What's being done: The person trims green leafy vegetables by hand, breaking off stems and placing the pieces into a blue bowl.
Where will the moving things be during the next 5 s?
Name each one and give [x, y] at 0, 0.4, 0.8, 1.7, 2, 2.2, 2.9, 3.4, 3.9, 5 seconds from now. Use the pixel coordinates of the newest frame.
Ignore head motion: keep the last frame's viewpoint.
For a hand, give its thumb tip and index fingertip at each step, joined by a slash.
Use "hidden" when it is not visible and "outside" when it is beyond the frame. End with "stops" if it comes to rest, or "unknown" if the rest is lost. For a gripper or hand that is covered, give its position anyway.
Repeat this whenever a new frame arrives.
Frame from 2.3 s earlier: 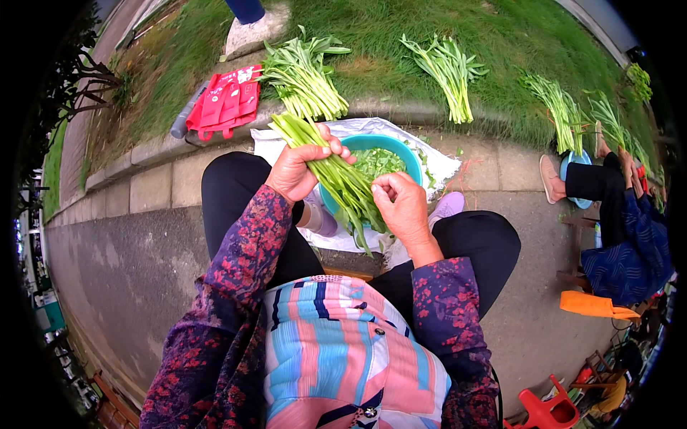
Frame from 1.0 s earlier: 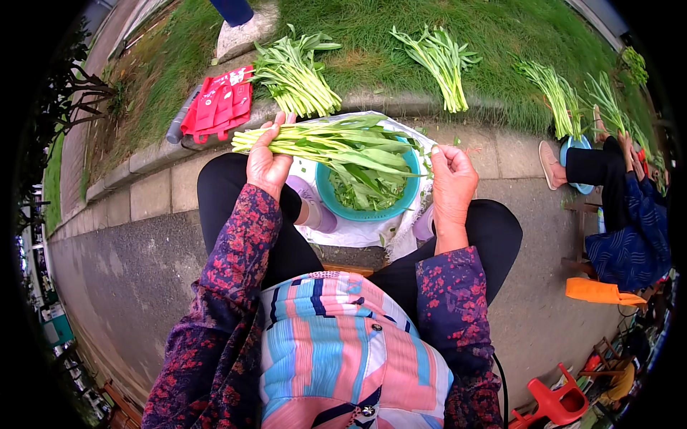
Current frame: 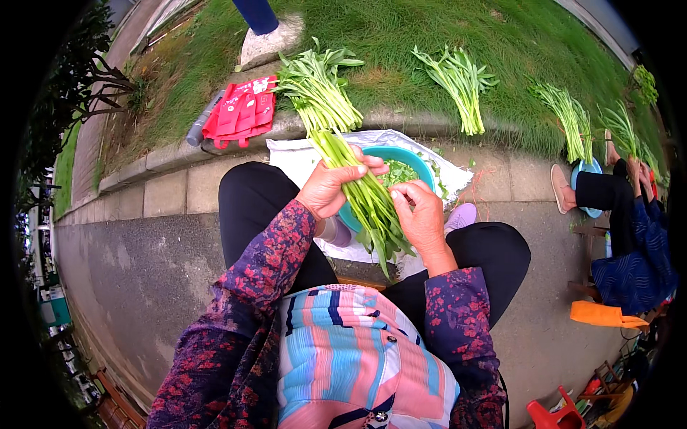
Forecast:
bunch of green leafy stalks: [363, 193] [364, 195] [365, 189] [369, 200] [372, 205] [371, 187] [344, 181] [362, 185] [366, 205] [369, 206]
left hand: [365, 168]/[361, 157] [367, 170]/[364, 158] [340, 151]/[344, 136] [371, 165]/[374, 154] [384, 182]/[391, 166] [393, 194]/[399, 170] [364, 199]/[397, 177] [382, 191]/[386, 180] [391, 188]/[391, 188] [369, 167]/[384, 160]
right hand: [396, 194]/[395, 192] [403, 190]/[404, 189] [434, 175]/[432, 175] [380, 204]/[385, 202] [389, 205]/[393, 201] [416, 188]/[417, 183] [415, 195]/[415, 186] [416, 191]/[419, 188] [435, 183]/[434, 181] [385, 204]/[389, 200]

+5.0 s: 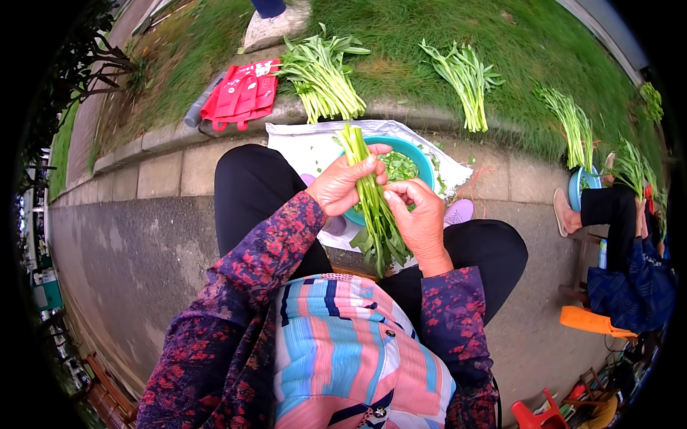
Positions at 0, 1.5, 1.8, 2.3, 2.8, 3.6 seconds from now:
bunch of green leafy stalks: [370, 196] [373, 177] [366, 178] [377, 183] [379, 198] [368, 198]
left hand: [373, 156]/[388, 150] [405, 185]/[397, 168] [376, 145]/[373, 140] [379, 149]/[378, 144] [395, 177]/[401, 155] [397, 176]/[408, 163]
right hand: [387, 195]/[391, 191] [412, 189]/[410, 191] [435, 185]/[436, 181] [370, 202]/[399, 171] [380, 208]/[370, 210] [403, 196]/[406, 179]

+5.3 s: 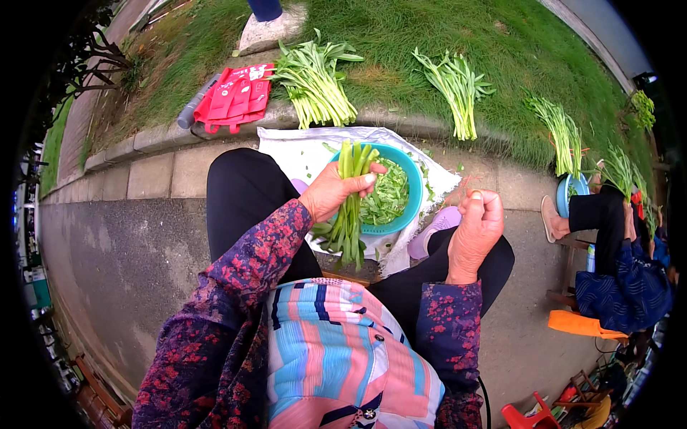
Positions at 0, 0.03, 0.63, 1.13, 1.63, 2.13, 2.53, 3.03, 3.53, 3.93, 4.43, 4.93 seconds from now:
bunch of green leafy stalks: [349, 202] [350, 204] [347, 192] [346, 195] [346, 198] [345, 197] [354, 195] [348, 192] [335, 178] [333, 179] [335, 168] [337, 169]
left hand: [374, 182]/[382, 172] [370, 178]/[379, 166] [340, 153]/[349, 141] [333, 150]/[343, 130] [328, 139]/[350, 129] [336, 146]/[352, 132] [366, 163]/[375, 147] [362, 157]/[365, 146] [323, 133]/[331, 121] [322, 135]/[332, 126] [282, 123]/[292, 117] [280, 123]/[288, 121]
right hand: [470, 195]/[467, 196] [474, 194]/[469, 196] [468, 190]/[460, 194] [423, 194]/[424, 185] [378, 209]/[380, 210] [379, 214]/[382, 214] [369, 207]/[375, 202] [391, 194]/[381, 194] [388, 203]/[383, 201] [404, 198]/[402, 201] [454, 185]/[455, 179] [446, 187]/[451, 178]

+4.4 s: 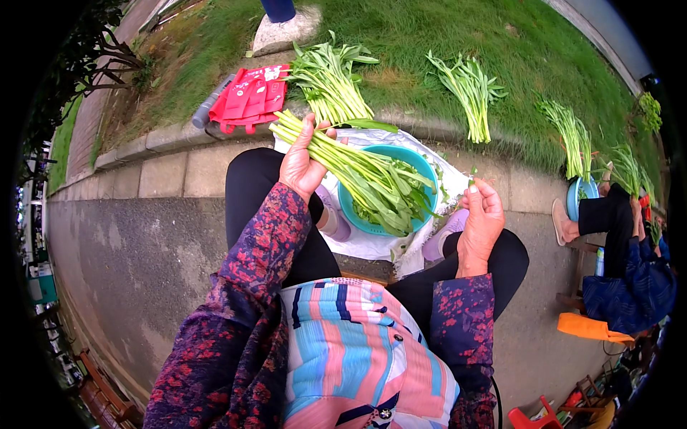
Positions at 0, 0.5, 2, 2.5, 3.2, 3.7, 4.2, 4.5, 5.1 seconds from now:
left hand: [305, 122]/[314, 117] [302, 122]/[309, 121] [313, 125]/[320, 123] [313, 125]/[320, 123] [313, 126]/[321, 123] [314, 127]/[322, 124] [321, 126]/[328, 122] [338, 127]/[340, 121] [331, 123]/[334, 118]
right hand: [473, 187]/[473, 181] [464, 189]/[469, 180] [448, 190]/[453, 182] [423, 204]/[426, 199] [414, 205]/[417, 203] [407, 208]/[414, 203] [413, 208]/[417, 203] [422, 208]/[422, 204] [416, 204]/[415, 205]

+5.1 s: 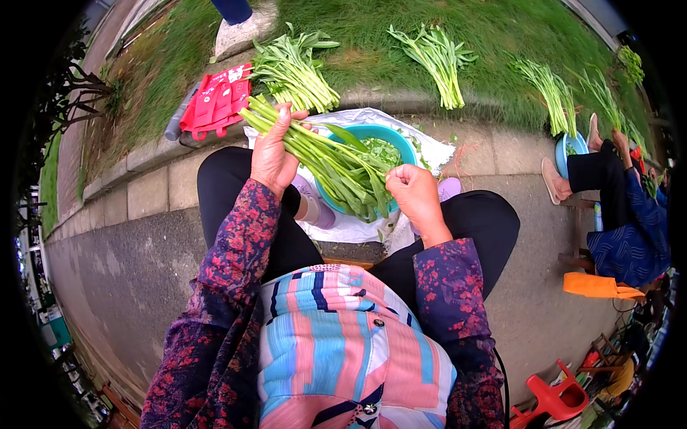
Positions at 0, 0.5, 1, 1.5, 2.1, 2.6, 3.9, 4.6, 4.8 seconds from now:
bunch of green leafy stalks: [324, 154] [323, 155] [321, 156] [322, 157] [320, 157] [317, 154] [331, 163] [317, 157] [310, 158]
left hand: [284, 110]/[289, 105] [275, 113]/[280, 108] [272, 115]/[277, 109] [282, 114]/[288, 110] [284, 114]/[290, 109] [288, 115]/[293, 108] [355, 151]/[357, 135] [353, 166]/[362, 151] [350, 168]/[359, 154]
right hand: [389, 178]/[388, 179] [403, 165]/[400, 166] [393, 168]/[394, 164] [377, 175]/[381, 174] [380, 179]/[384, 179] [382, 179]/[390, 184] [400, 161]/[397, 159] [376, 194]/[361, 198] [375, 199]/[360, 208]

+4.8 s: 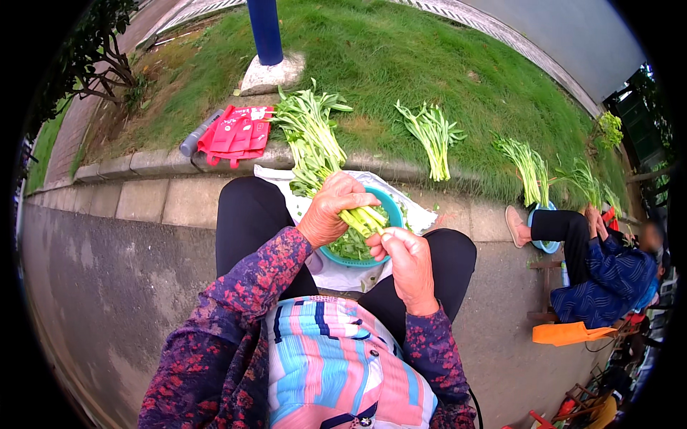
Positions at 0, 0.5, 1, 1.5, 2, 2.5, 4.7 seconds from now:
bunch of green leafy stalks: [338, 199] [327, 191] [335, 206] [355, 176] [391, 165] [363, 150] [368, 145]
left hand: [366, 213]/[377, 202] [359, 202]/[364, 193] [352, 180]/[355, 168] [362, 143]/[371, 147] [392, 129]/[400, 133] [356, 117]/[368, 120] [371, 116]/[381, 123]
right hand: [386, 237]/[373, 243] [402, 261]/[395, 279] [418, 239]/[408, 238] [412, 183]/[408, 183] [418, 172]/[411, 165] [407, 153]/[405, 155] [404, 183]/[401, 180]

